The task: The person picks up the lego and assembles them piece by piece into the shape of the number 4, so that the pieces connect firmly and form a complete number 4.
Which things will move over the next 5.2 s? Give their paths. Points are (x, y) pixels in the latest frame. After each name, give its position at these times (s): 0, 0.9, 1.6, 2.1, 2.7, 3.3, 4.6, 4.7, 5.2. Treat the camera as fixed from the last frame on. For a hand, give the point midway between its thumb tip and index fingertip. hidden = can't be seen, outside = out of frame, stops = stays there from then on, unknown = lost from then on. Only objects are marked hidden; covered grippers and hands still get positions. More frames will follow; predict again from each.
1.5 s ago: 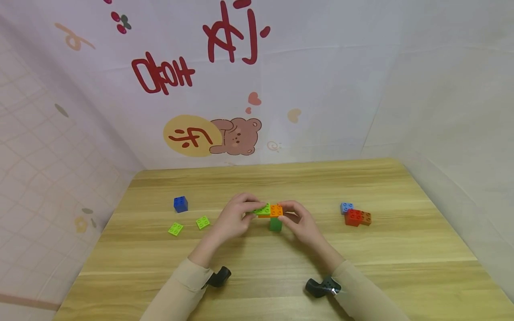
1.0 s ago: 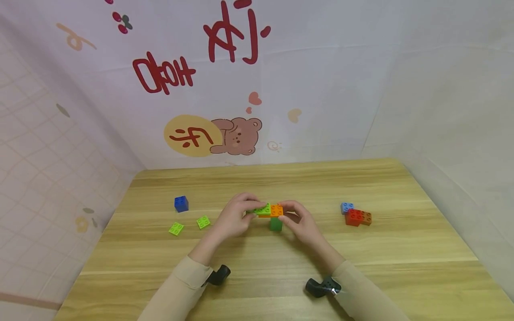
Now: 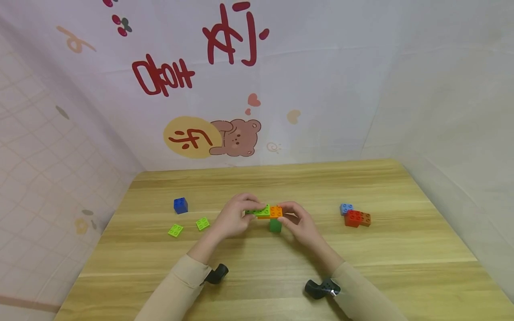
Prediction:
left hand: (260, 213) (260, 213) (260, 213) (260, 213) (261, 213) (260, 213) (219, 218) (213, 220) (184, 222)

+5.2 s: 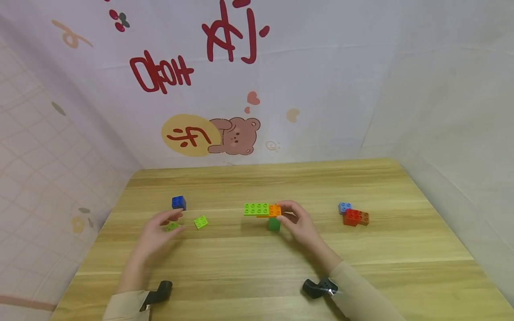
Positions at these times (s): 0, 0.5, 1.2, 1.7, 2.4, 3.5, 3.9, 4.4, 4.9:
small lime green square lego plate: (173, 226) (173, 226) (173, 226) (173, 228) (172, 227) (225, 220) (240, 218) (249, 217) (250, 216)
left hand: (182, 220) (174, 227) (176, 230) (175, 230) (172, 229) (225, 223) (240, 219) (248, 215) (250, 213)

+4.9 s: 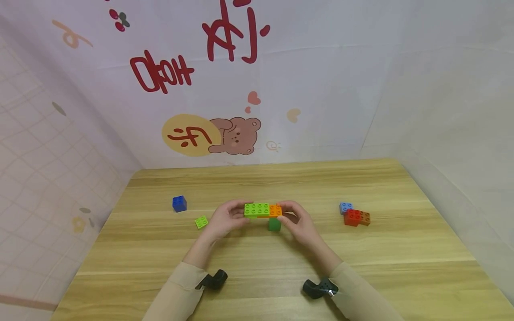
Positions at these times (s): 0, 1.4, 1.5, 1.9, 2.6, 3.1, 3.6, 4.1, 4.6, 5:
left hand: (251, 213) (253, 206) (253, 207) (253, 207) (253, 206) (250, 205) (229, 211) (205, 211) (201, 215) (201, 219)

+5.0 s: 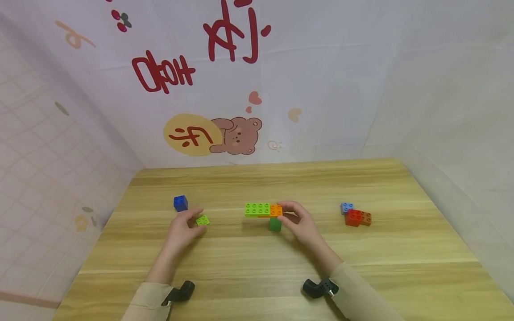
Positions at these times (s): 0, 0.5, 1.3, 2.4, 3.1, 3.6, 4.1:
small lime green square lego plate: (202, 220) (203, 221) (204, 221) (212, 216) (241, 206) (263, 205) (273, 207)
left hand: (202, 219) (202, 221) (202, 223) (211, 219) (241, 207) (264, 207) (274, 208)

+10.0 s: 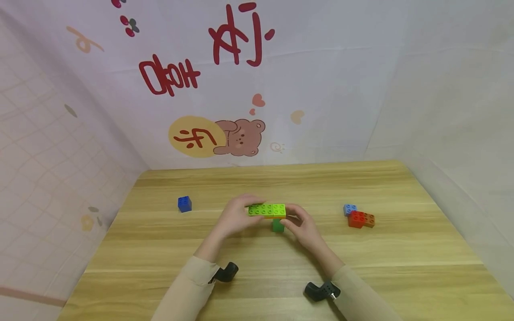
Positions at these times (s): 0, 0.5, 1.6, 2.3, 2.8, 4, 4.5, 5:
red lego brick: (356, 219) (356, 219) (356, 219) (356, 219) (356, 218) (340, 212) (322, 211) (306, 209)
left hand: (265, 210) (255, 211) stops
right hand: (282, 215) (282, 215) (311, 215) (355, 213) (359, 217) (342, 213) (324, 212) (308, 208)

